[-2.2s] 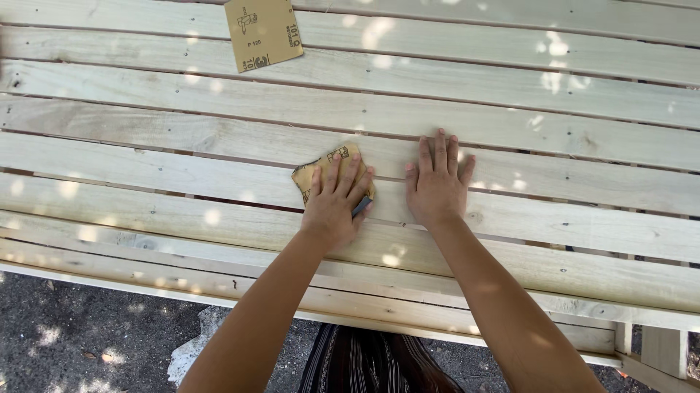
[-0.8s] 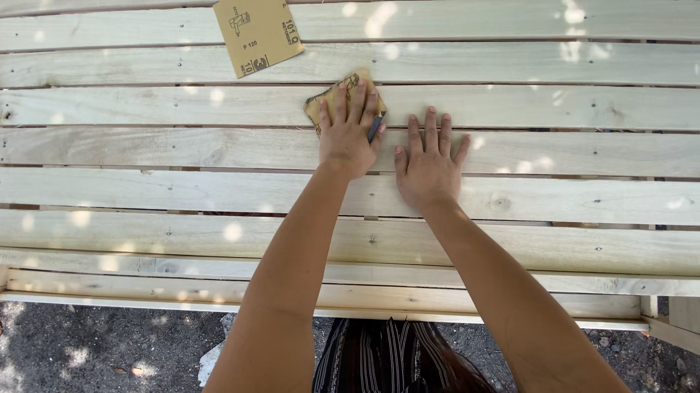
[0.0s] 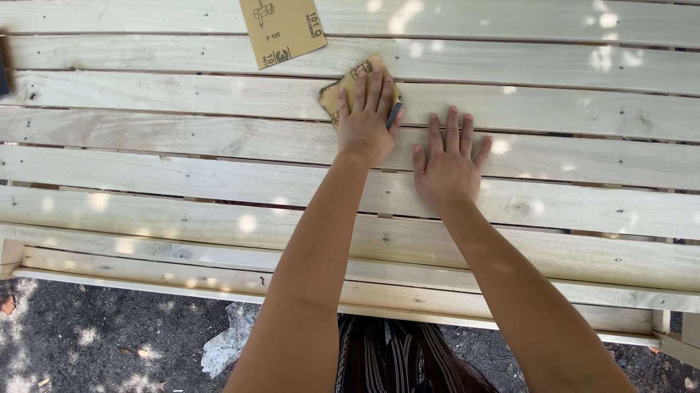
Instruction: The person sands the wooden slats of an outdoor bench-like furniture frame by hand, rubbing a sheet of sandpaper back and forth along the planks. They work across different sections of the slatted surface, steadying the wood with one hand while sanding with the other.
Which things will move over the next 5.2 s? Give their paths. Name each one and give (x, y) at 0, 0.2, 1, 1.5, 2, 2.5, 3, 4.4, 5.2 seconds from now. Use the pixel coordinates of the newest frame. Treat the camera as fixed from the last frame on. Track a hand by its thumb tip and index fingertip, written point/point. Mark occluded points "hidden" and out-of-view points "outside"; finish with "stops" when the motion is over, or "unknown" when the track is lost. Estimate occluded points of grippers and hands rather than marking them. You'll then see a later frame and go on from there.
worn folded sandpaper: (360, 94) (352, 182) (350, 180) (364, 118) (368, 84) (358, 185) (371, 121) (397, 106) (405, 167)
left hand: (401, 116)/(389, 78) (389, 215)/(387, 169) (386, 204)/(379, 162) (403, 140)/(392, 101) (409, 102)/(397, 66) (394, 213)/(387, 170) (410, 149)/(400, 107) (439, 127)/(425, 84) (447, 195)/(442, 151)
right hand: (419, 148)/(435, 116) (418, 145)/(434, 114) (413, 153)/(429, 121) (415, 153)/(428, 121) (412, 159)/(425, 126) (412, 153)/(425, 123) (422, 146)/(439, 119) (497, 131)/(508, 104) (487, 127)/(493, 105)

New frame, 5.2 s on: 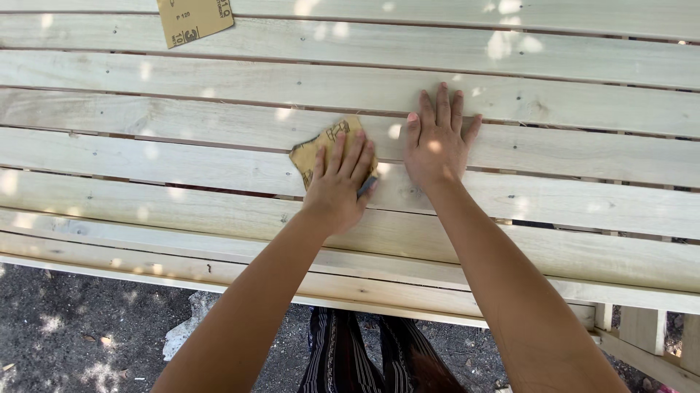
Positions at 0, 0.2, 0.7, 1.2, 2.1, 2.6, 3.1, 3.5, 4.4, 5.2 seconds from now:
worn folded sandpaper: (334, 154) (334, 157) (346, 169) (368, 74) (357, 171) (302, 119) (267, 63) (265, 174) (280, 131) (295, 100)
left hand: (376, 183)/(372, 139) (375, 185)/(373, 147) (387, 196)/(378, 152) (415, 92)/(399, 51) (389, 200)/(393, 158) (343, 141)/(336, 101) (309, 77)/(299, 41) (301, 204)/(302, 163) (316, 160)/(318, 124) (330, 129)/(331, 91)
right hand: (413, 115)/(425, 94) (410, 117)/(422, 97) (413, 124)/(420, 97) (455, 125)/(474, 95) (459, 124)/(477, 94) (362, 130)/(385, 96) (325, 120)/(346, 87) (330, 116)/(353, 83) (338, 108)/(357, 78) (338, 107)/(353, 79)

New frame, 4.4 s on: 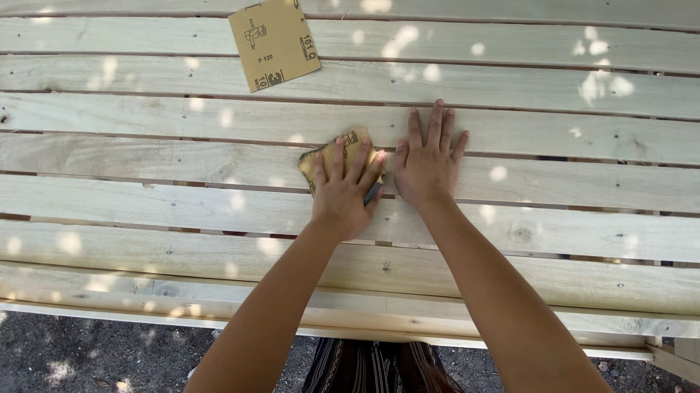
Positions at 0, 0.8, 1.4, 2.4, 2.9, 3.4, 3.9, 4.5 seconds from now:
worn folded sandpaper: (340, 165) (354, 134) (341, 193) (361, 84) (349, 157) (344, 183) (355, 104) (359, 106)
left hand: (379, 193)/(378, 156) (391, 161)/(390, 124) (377, 219)/(374, 177) (398, 112)/(391, 76) (381, 188)/(382, 150) (378, 215)/(381, 174) (394, 125)/(389, 87) (399, 125)/(391, 86)
right hand: (401, 141)/(417, 110) (402, 140)/(413, 112) (398, 139)/(419, 106) (402, 135)/(415, 104) (402, 131)/(417, 99) (402, 130)/(416, 97) (401, 132)/(415, 101) (402, 126)/(421, 95)

